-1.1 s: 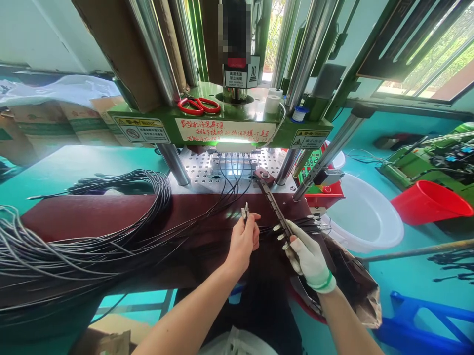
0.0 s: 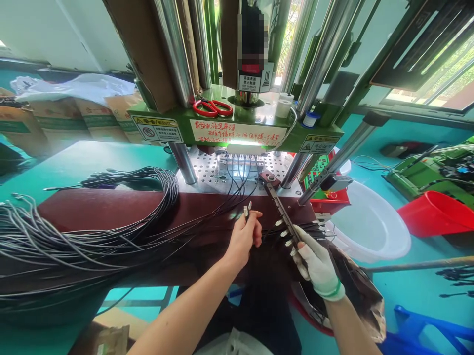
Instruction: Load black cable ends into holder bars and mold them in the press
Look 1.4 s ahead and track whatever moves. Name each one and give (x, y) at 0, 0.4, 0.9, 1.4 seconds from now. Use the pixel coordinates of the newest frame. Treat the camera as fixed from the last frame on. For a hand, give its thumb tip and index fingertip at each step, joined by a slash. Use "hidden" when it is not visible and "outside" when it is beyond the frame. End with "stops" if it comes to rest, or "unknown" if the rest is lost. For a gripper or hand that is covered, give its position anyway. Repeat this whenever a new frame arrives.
black cables with metal connector ends: (247, 211) (257, 214) (260, 209) (253, 202)
left hand: (261, 212)/(264, 219) (256, 212)/(259, 223) (270, 215)/(267, 228) (258, 206)/(262, 215)

